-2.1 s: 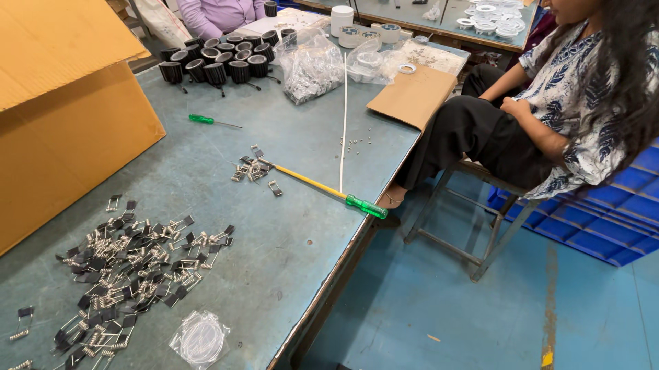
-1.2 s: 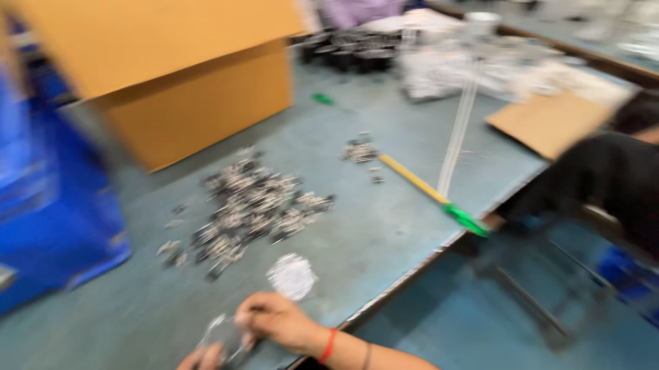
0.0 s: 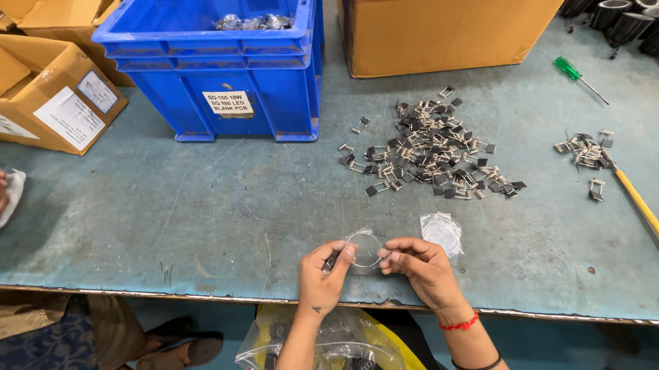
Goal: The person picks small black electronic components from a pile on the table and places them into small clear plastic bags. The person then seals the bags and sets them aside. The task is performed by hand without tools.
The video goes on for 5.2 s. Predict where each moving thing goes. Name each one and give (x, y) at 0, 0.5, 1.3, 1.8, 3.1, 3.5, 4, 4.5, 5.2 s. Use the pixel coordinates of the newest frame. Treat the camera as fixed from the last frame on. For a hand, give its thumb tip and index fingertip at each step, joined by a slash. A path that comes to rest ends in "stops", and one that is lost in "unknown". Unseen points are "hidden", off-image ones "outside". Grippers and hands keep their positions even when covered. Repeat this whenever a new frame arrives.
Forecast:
stack of clear round lenses: (331, 263) (329, 262) (347, 269) (347, 271) (349, 270) (346, 268) (343, 265) stops
left hand: (351, 249)/(354, 248) (350, 250)/(348, 257) (368, 263)/(366, 255) (368, 263)/(366, 247) (367, 267)/(366, 241) (371, 265)/(359, 256) (362, 258)/(356, 246) (363, 257)/(357, 248) (362, 257)/(356, 252)
right hand: (399, 256)/(389, 245) (379, 262)/(376, 248) (378, 256)/(372, 251) (379, 258)/(375, 248) (379, 266)/(377, 256) (374, 271)/(373, 257) (378, 263)/(373, 260) (379, 266)/(378, 256) (384, 264)/(379, 253)

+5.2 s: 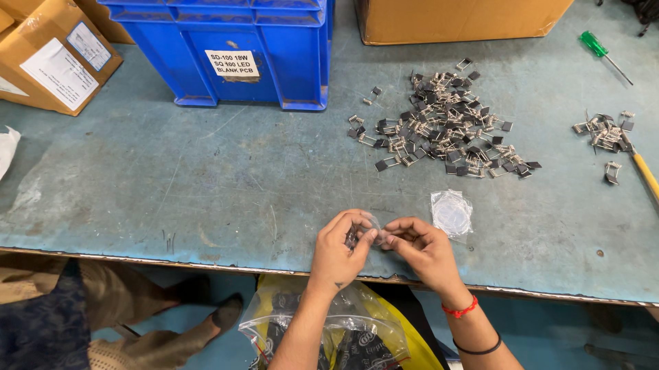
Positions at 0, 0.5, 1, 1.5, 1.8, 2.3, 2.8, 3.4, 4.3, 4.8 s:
small clear plastic bag: (372, 229) (372, 229) (371, 227) (382, 228) (392, 224) (378, 226) (376, 241) (421, 278) hidden hidden
stack of clear round lenses: (353, 237) (354, 240) (355, 239) (357, 241) (352, 237) (343, 239) (358, 247) (303, 234) (310, 241) (335, 236)
left hand: (373, 232)/(368, 226) (373, 234)/(368, 228) (381, 237)/(370, 227) (376, 237)/(369, 235) (370, 235)/(369, 237) (365, 234)/(365, 235) (384, 242)/(381, 232) (301, 220)/(299, 221) (296, 212)/(306, 224) (355, 222)/(348, 233)
right hand: (393, 240)/(388, 229) (388, 244)/(386, 232) (391, 243)/(394, 239) (399, 239)/(414, 237) (420, 226)/(428, 224) (405, 239)/(390, 229) (388, 251)/(386, 248) (436, 292)/(434, 295) (455, 229)/(470, 203) (443, 226)/(462, 202)

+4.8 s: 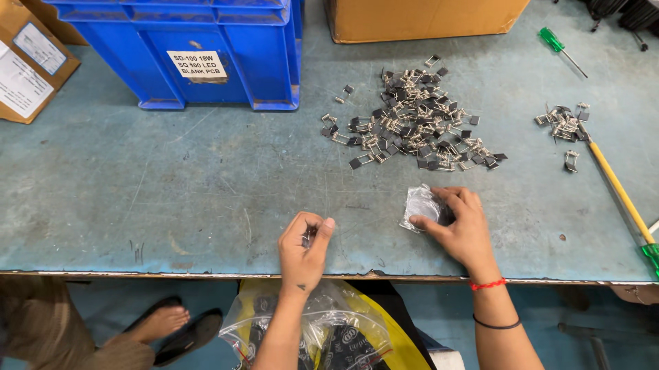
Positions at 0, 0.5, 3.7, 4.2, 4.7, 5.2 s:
small clear plastic bag: (422, 208) (425, 207) hidden (355, 232) stops
stack of clear round lenses: (310, 235) (313, 236) hidden (325, 242) stops
right hand: (417, 220)/(433, 195) (422, 216)/(437, 196) (405, 226)/(411, 223) (385, 232)/(378, 234) (384, 236)/(373, 234) (378, 241)/(371, 239)

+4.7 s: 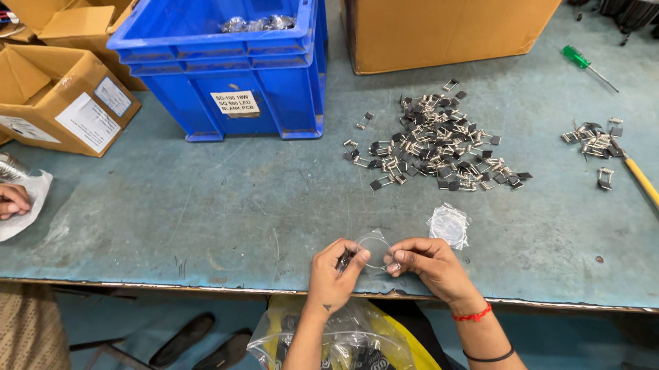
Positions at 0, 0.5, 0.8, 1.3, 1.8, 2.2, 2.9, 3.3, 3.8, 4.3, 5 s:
small clear plastic bag: (374, 251) (374, 253) (375, 253) (374, 249) (376, 254) (373, 251) (368, 250) (365, 250) (372, 256) (372, 258) (379, 268)
stack of clear round lenses: (344, 261) (345, 261) (347, 261) (346, 261) (348, 262) (349, 260) (352, 261) (353, 260) (352, 265) stops
left hand: (366, 252)/(360, 257) (367, 253)/(361, 254) (368, 253)/(362, 254) (367, 252)/(363, 252) (369, 255)/(363, 251) (371, 255)/(362, 244) (371, 256)/(365, 251) (373, 255)/(363, 235) (371, 258)/(365, 255) (372, 259)/(363, 258) (391, 291)/(379, 250)
right hand: (402, 255)/(392, 252) (397, 260)/(391, 258) (399, 258)/(394, 262) (405, 255)/(396, 249) (395, 266)/(394, 257) (391, 269)/(387, 255) (381, 268)/(377, 249) (384, 267)/(381, 253) (387, 254)/(390, 251) (383, 257)/(388, 255) (393, 260)/(396, 258)

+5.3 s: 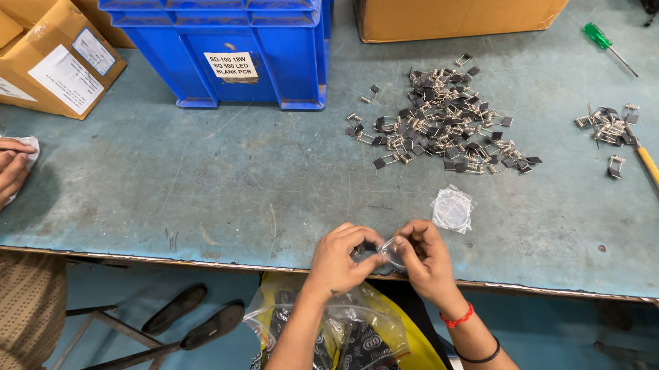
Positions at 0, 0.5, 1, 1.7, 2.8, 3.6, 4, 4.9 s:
small clear plastic bag: (389, 252) (411, 230) (376, 240) (385, 263) hidden hidden hidden hidden
stack of clear round lenses: (361, 251) (359, 245) (333, 258) (266, 259) (54, 238) (28, 239) hidden hidden
left hand: (386, 260)/(379, 244) (379, 244)/(369, 241) (345, 248)/(336, 249) (287, 249)/(280, 227) outside/(5, 199) outside (13, 275)/(27, 230) (57, 220)/(103, 181)
right hand: (402, 241)/(407, 233) (436, 223)/(438, 215) (362, 239)/(364, 233) (364, 261)/(365, 263) (62, 228)/(64, 246) (79, 286)/(97, 260) (346, 325)/(353, 311) (454, 215)/(475, 192)

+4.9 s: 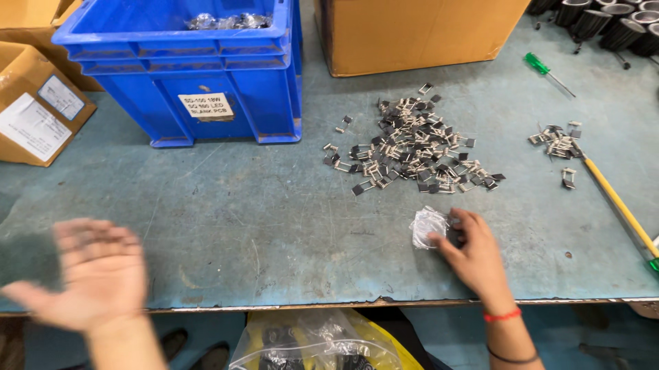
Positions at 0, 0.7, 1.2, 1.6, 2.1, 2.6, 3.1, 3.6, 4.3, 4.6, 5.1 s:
small clear plastic bag: (429, 227) (385, 260) (373, 254) (359, 245) (361, 249) (358, 247) (360, 249) (361, 246) (362, 251) (361, 255) (370, 252)
left hand: (20, 281)/(74, 234) (359, 246)/(353, 227) (359, 256)/(360, 252) (348, 248)/(352, 245) (353, 249)/(356, 248) (350, 250)/(350, 246) (356, 258)/(352, 257) (360, 260)/(352, 264) (360, 262)/(353, 267) (359, 258)/(351, 263) (366, 266)/(359, 261)
right hand: (432, 237)/(449, 213) (408, 247)/(404, 239) (397, 246)/(388, 238) (388, 259)/(376, 249) (385, 265)/(378, 253) (380, 263)/(380, 249) (382, 256)/(383, 249) (381, 257)/(386, 251) (378, 256)/(380, 257) (369, 266)/(374, 262) (376, 268)/(384, 249)

